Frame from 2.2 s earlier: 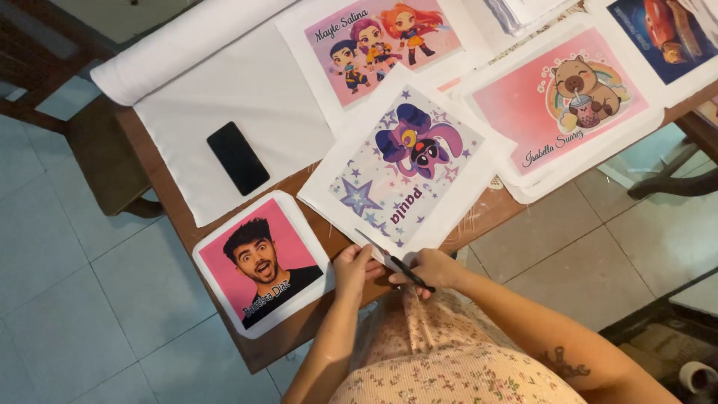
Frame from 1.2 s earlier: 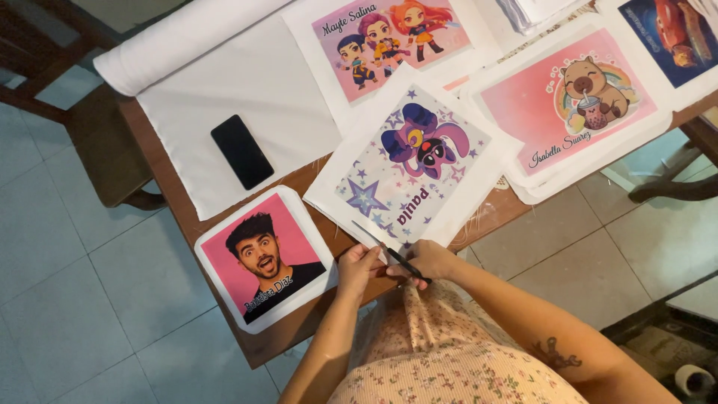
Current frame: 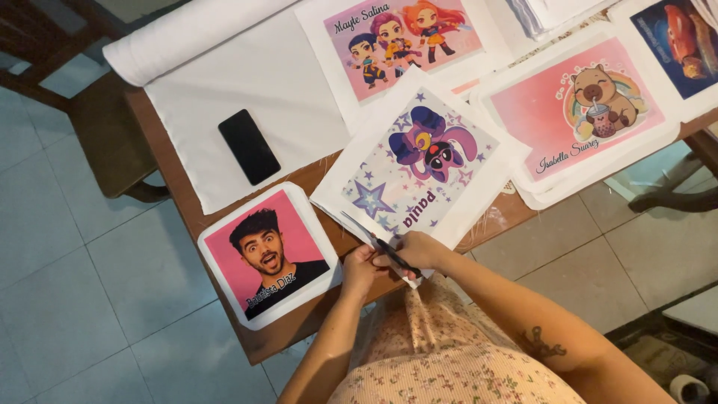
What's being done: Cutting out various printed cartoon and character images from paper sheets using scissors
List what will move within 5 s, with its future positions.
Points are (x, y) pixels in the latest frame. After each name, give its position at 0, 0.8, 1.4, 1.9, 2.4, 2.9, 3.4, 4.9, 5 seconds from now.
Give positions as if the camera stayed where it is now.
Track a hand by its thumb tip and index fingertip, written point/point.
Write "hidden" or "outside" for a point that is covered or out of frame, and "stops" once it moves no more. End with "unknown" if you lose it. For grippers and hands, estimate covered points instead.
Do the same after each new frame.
black-handled scissors: (378, 241) (370, 237) (363, 232) (355, 227) (349, 224) (341, 219) (336, 214) (536, 172) (538, 142)
left hand: (381, 251)/(385, 248) (383, 260)/(377, 244) (379, 253)/(384, 253) (381, 254)/(387, 258) (384, 254)/(384, 254) (382, 256)/(381, 253) (388, 251)/(383, 249) (340, 251)/(341, 254) (332, 201)/(327, 197)
right hand: (391, 266)/(395, 272) (380, 252)/(390, 263) (377, 252)/(382, 263) (367, 244)/(376, 254) (362, 243)/(369, 253) (350, 236)/(361, 246) (344, 232)/(353, 242) (507, 196)/(521, 194) (529, 170)/(539, 164)

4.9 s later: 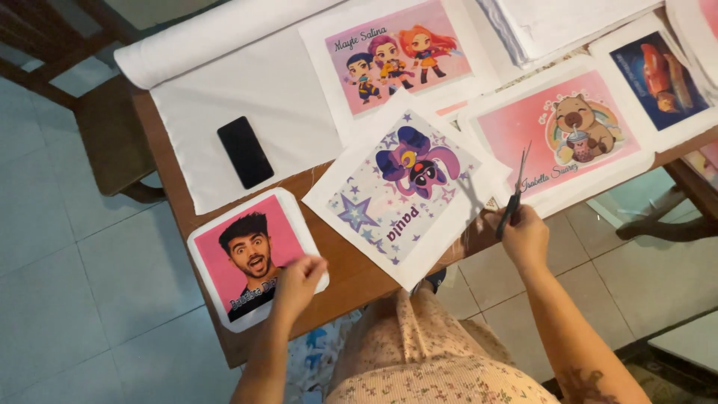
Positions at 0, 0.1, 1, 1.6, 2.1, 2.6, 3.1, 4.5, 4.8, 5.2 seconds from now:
purple cat "Paula" printed sheet: (406, 187) (403, 188) (408, 192) (392, 193) (384, 189) (380, 187) (377, 188) (396, 188) stops
black-handled scissors: (516, 195) (521, 167) (500, 145) (480, 125) (454, 77) (467, 141) (528, 136) stops
left hand: (325, 262)/(326, 264) (321, 213)/(316, 208) (367, 155)/(352, 149) (348, 144)/(344, 142) (323, 162)/(317, 162) (317, 129)/(299, 109) (325, 206)/(314, 211) (376, 261)/(350, 248) stops
right hand: (488, 217)/(502, 215) (511, 194)/(520, 188) (498, 172)/(502, 166) (482, 150)/(486, 146) (455, 107)/(463, 102) (464, 167)/(472, 161) (540, 165)/(552, 154) (495, 216)/(498, 211) (496, 220)/(502, 210) (491, 220)/(491, 218)

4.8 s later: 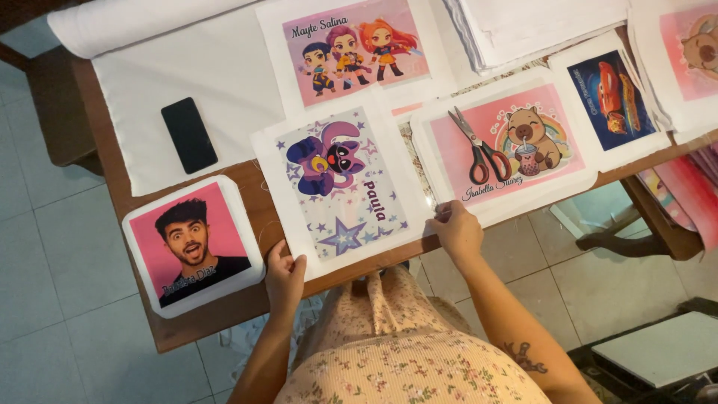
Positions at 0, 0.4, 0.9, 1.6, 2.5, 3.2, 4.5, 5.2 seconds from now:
left hand: (306, 255)/(284, 241) (304, 256)/(285, 241) (302, 255)/(283, 241) (304, 256)/(284, 241) (302, 253)/(285, 240) (300, 248)/(281, 237) (300, 249)/(283, 239) (290, 231)/(273, 223)
right hand: (433, 223)/(441, 214) (432, 223)/(432, 221) (434, 227)/(434, 227) (426, 226)/(434, 226) (430, 224)/(434, 226) (417, 210)/(429, 212) (412, 205)/(422, 205) (406, 189)/(420, 191)

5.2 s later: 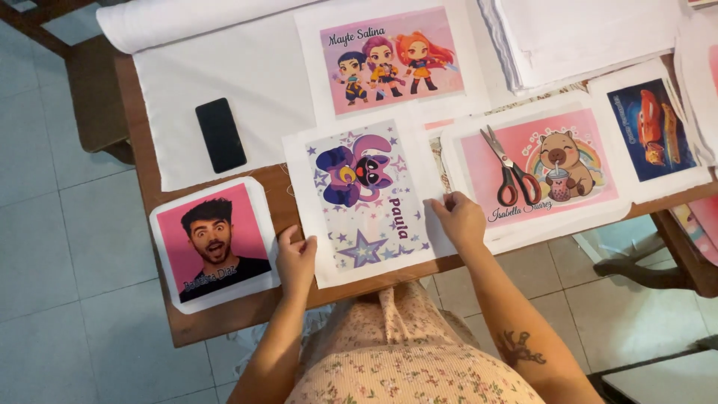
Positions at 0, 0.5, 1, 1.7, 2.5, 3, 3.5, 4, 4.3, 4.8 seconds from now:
left hand: (313, 238)/(295, 227) (320, 248)/(312, 252) (328, 259)/(316, 265) (328, 260)/(316, 264) (328, 262)/(318, 266) stops
right hand: (431, 204)/(445, 207) (436, 200)/(445, 201) (436, 207)/(448, 206) (444, 216)/(452, 212) (443, 216)/(452, 212) (446, 219)/(453, 214) (446, 218)/(453, 213) (435, 216)/(441, 207) (498, 194)/(513, 182) (508, 193)/(532, 186)

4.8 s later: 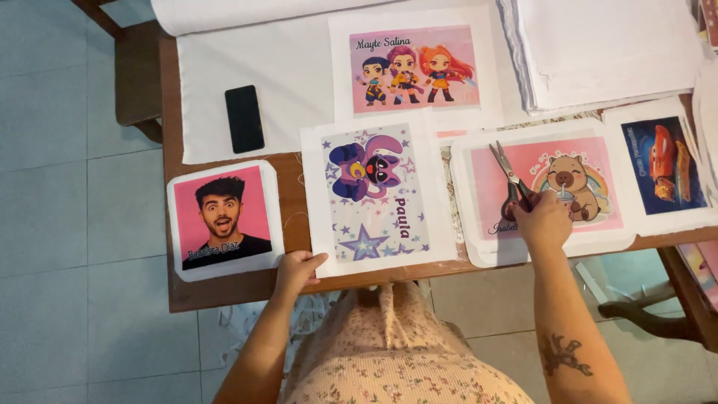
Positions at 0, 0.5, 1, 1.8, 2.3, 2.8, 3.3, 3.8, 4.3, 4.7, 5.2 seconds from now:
black-handled scissors: (513, 181) (493, 207) (347, 325) (326, 304) (327, 304) (327, 306) (324, 302) (323, 298) (321, 295) (318, 291) (320, 289)
left hand: (327, 255)/(315, 258) (327, 259)/(322, 261) (324, 268)/(327, 271) (324, 272)/(324, 274) (324, 273)/(323, 275) (324, 273)/(323, 276) (324, 274)/(323, 278) (323, 277)/(322, 279) (322, 281)/(324, 281) (323, 284)/(325, 283) (323, 288)/(326, 287)
right hand: (512, 208)/(537, 204) (499, 236)/(500, 236) (345, 344)/(355, 361) (313, 327)/(327, 341) (313, 326)/(327, 343) (314, 326)/(327, 344) (311, 322)/(325, 339) (309, 318)/(325, 334) (306, 314)/(323, 330) (304, 310)/(322, 326) (306, 306)/(322, 322)

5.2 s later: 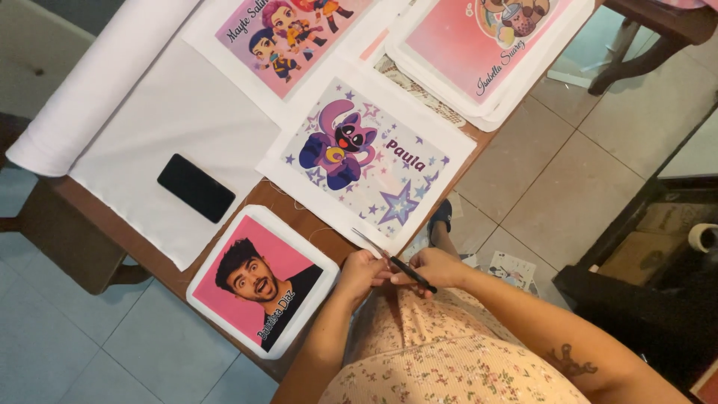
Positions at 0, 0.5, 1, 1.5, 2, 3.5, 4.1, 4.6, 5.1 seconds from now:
black-handled scissors: (393, 259) (390, 257) (386, 254) (382, 251) (381, 251) (368, 243) (361, 239) stops
left hand: (389, 260)/(390, 258) (390, 265)/(393, 261) (388, 265)/(394, 262) (387, 260)/(385, 260) (358, 234)/(357, 235) (361, 240)/(363, 239) (361, 242)/(364, 237) (362, 244)/(366, 239) (334, 223)/(334, 226)
right hand: (393, 284)/(416, 284) (394, 283)/(412, 284) (390, 280)/(408, 283) (386, 276)/(405, 281) (379, 276)/(404, 278) (378, 269)/(389, 272) (373, 264)/(381, 269) (366, 259)/(376, 265) (361, 264)/(379, 268)

